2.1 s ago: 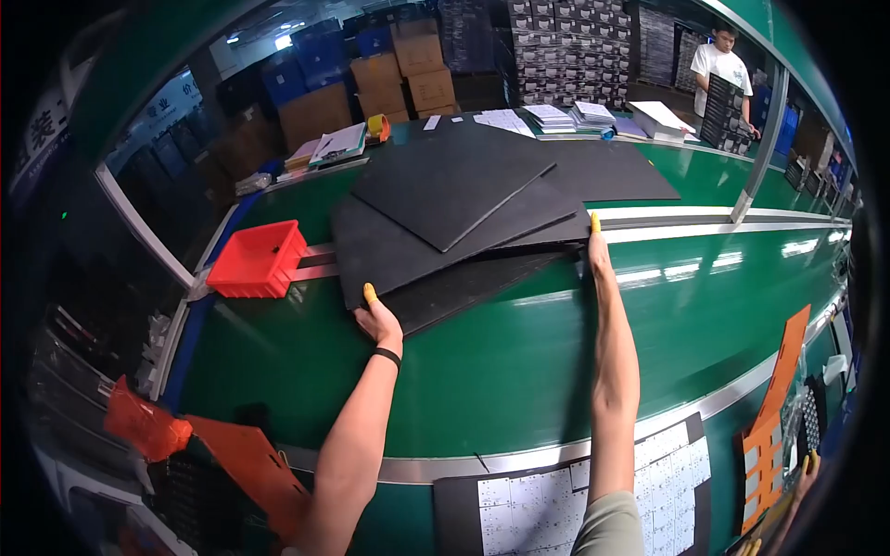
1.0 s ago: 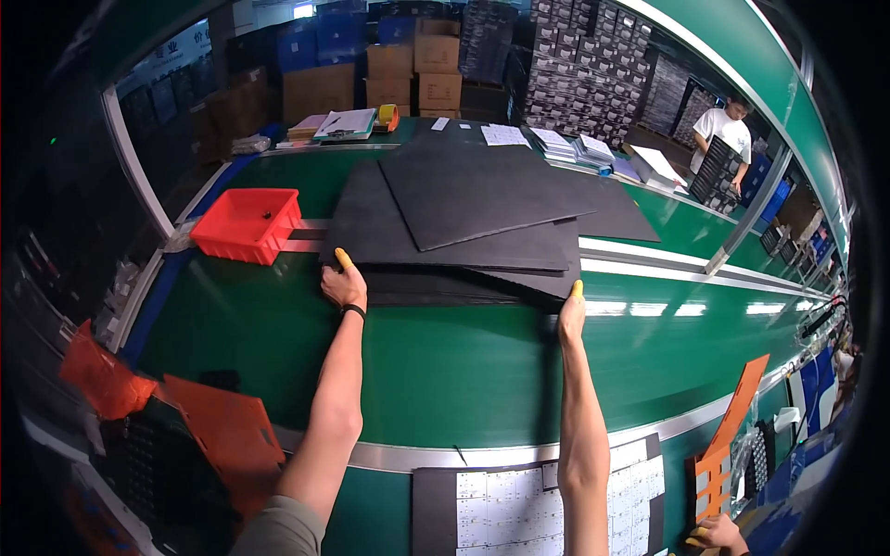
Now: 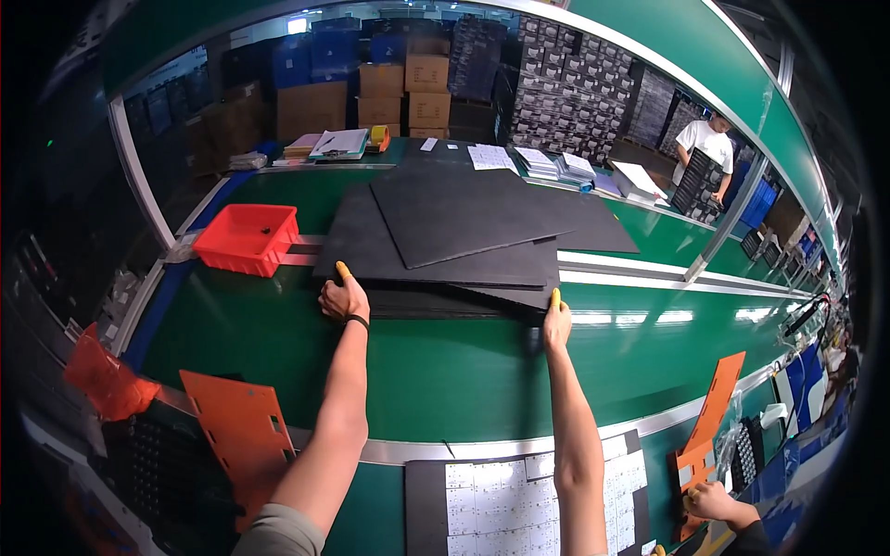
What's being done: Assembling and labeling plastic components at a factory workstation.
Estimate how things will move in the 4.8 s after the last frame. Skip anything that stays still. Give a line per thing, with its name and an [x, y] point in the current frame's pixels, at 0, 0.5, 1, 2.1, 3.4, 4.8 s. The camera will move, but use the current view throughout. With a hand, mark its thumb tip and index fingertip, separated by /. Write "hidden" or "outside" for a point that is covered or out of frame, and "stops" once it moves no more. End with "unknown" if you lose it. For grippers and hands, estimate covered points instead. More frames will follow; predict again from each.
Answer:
stack of black foam sheets: [439, 267] [437, 266] [440, 269] [434, 273] [442, 273] [350, 306]
left hand: [338, 262]/[333, 281] [365, 257]/[364, 269] [336, 283]/[333, 296] [353, 298]/[337, 299] [378, 266]/[384, 275] [423, 469]/[425, 446]
right hand: [554, 289]/[551, 302] [547, 288]/[551, 301] [577, 304]/[561, 306] [544, 296]/[547, 299] [547, 306]/[578, 315] [472, 283]/[500, 269]

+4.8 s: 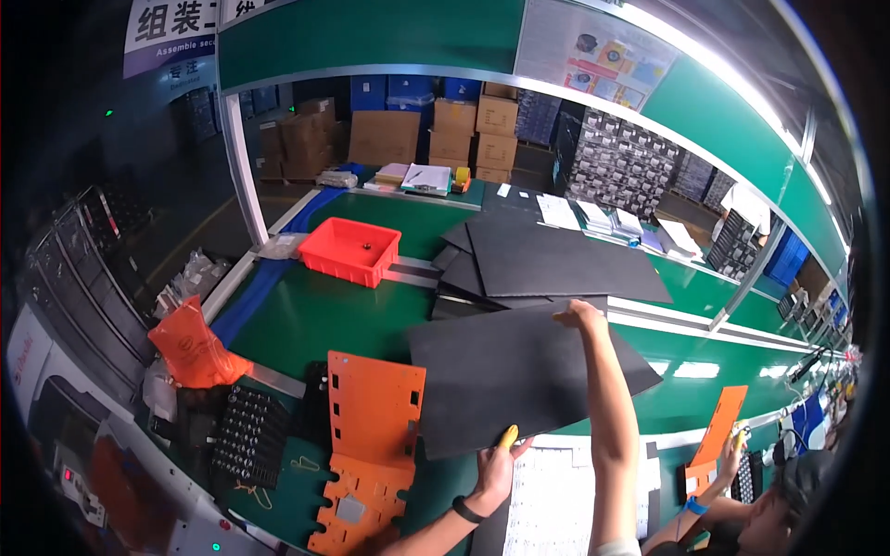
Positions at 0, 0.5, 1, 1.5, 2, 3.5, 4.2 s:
black foam sheet: [515, 375] [552, 404] [543, 425] [543, 405] [541, 399] [531, 393] [537, 388]
left hand: [507, 442]/[511, 424] [505, 460]/[516, 445] [486, 461]/[499, 453] [488, 451]/[498, 440] [489, 448]/[500, 436] [472, 441]/[476, 432] [454, 433]/[425, 424]
right hand: [549, 313]/[569, 305] [646, 448]/[673, 457] [634, 465]/[645, 459] [625, 459]/[635, 449] [626, 453]/[637, 444] [610, 451]/[619, 449] [608, 435]/[607, 439]

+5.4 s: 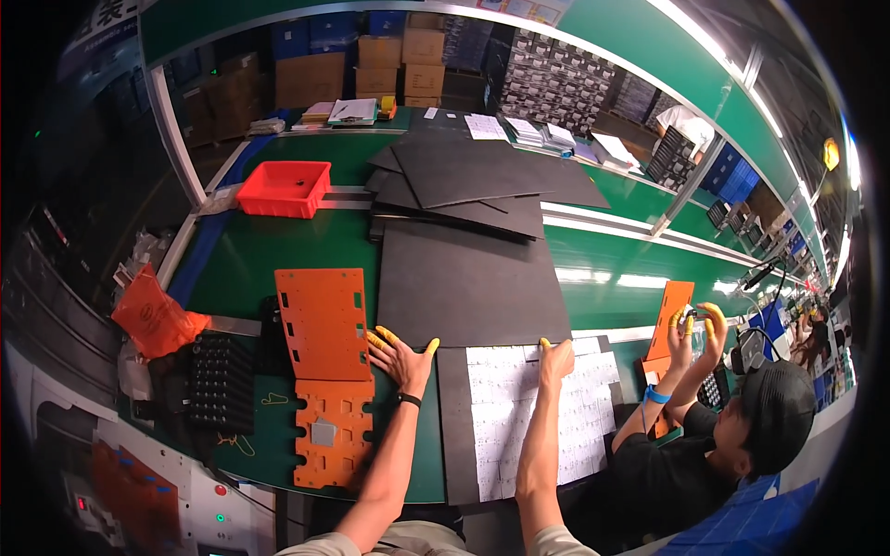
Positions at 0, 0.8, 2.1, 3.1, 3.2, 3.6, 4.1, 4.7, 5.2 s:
left hand: [433, 340]/[376, 327] [445, 362]/[434, 342] [476, 388]/[460, 361] [458, 354]/[436, 328] [457, 354]/[435, 328] [457, 354]/[435, 329] [450, 353]/[424, 329] unknown
right hand: [543, 340]/[558, 349] [572, 343]/[578, 337] [526, 367]/[536, 353] [529, 343]/[534, 334] [528, 343]/[533, 333] [528, 343]/[533, 333] [540, 339]/[544, 334] [554, 350]/[561, 346] [546, 345]/[561, 337]

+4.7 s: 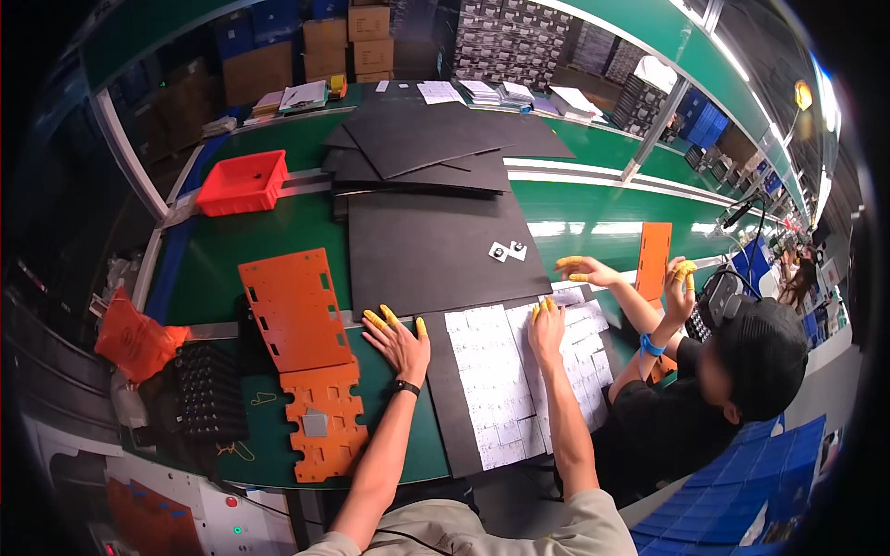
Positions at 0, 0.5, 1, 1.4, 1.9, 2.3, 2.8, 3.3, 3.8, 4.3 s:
black foam sheet: [417, 140] [417, 140] [417, 140] [417, 140] [417, 140] [417, 140] [417, 140] [420, 133] [429, 125] [436, 133]
right hand: [535, 306]/[541, 300] [526, 301]/[540, 291] [527, 298]/[541, 288] [528, 290]/[538, 285] [523, 294]/[535, 286] [514, 294]/[524, 290] [472, 186]/[478, 177] [460, 169]/[464, 167] [461, 170]/[465, 174] [512, 196]/[514, 191]

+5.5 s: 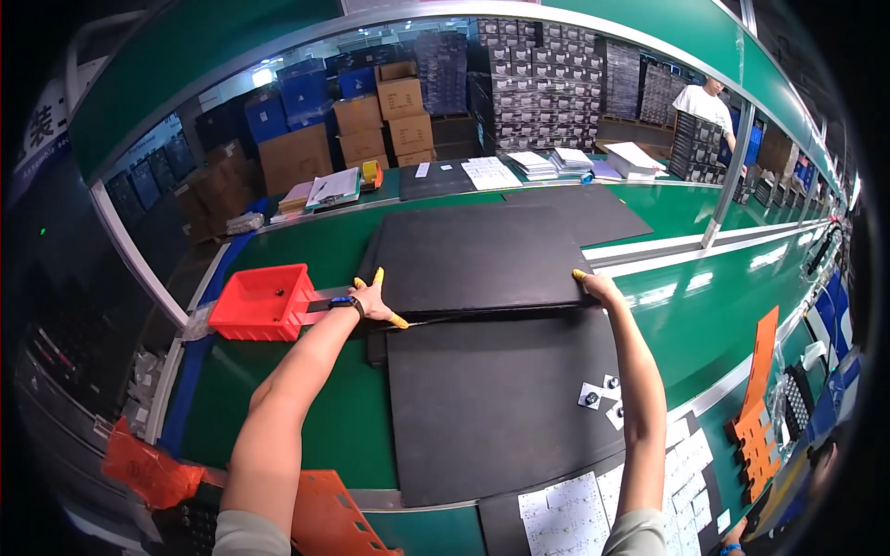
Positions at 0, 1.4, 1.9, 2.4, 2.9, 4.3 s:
stack of black foam sheets: [480, 271] [475, 256] [468, 255] [463, 262] [456, 266] [469, 263]
black foam sheet: [480, 256] [476, 244] [469, 242] [463, 250] [456, 254] [469, 250]
left hand: [405, 327]/[373, 269] [406, 299]/[375, 268] [397, 305]/[369, 267] [395, 331]/[352, 280] [392, 333]/[349, 295] [377, 322]/[344, 312]
right hand: [568, 269]/[583, 281] [560, 261]/[578, 259] [552, 258]/[574, 258] [557, 257]/[574, 254] [557, 258]/[571, 255] [575, 266]/[592, 271]

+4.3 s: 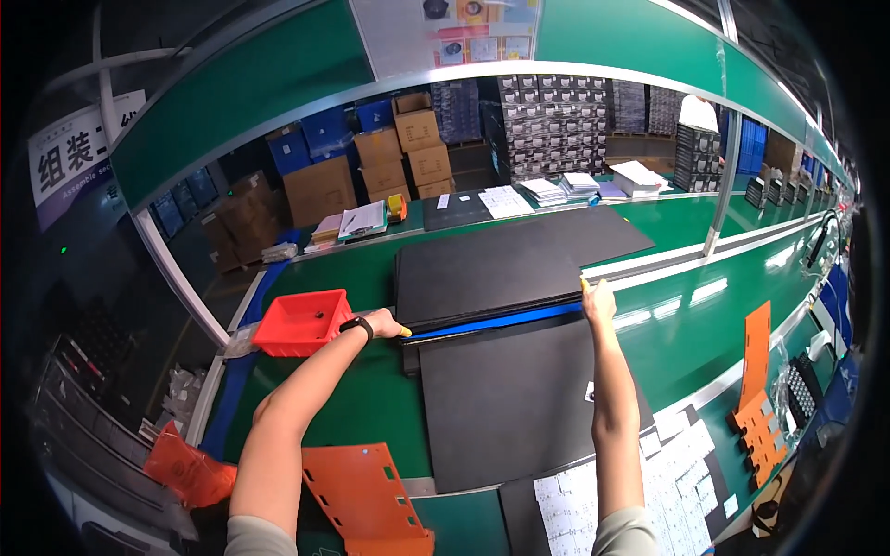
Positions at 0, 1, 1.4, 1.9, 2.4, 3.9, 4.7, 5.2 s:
orange hinged fixture: [364, 507] [364, 507] [364, 507] [364, 507] [364, 507] [387, 530] stops
left hand: [411, 332]/[381, 325] [329, 547]/[270, 507] outside outside outside outside outside outside
right hand: [580, 279]/[595, 283] [464, 469]/[482, 434] [433, 473]/[461, 441] [429, 472]/[456, 445] [429, 473]/[445, 447] outside outside outside

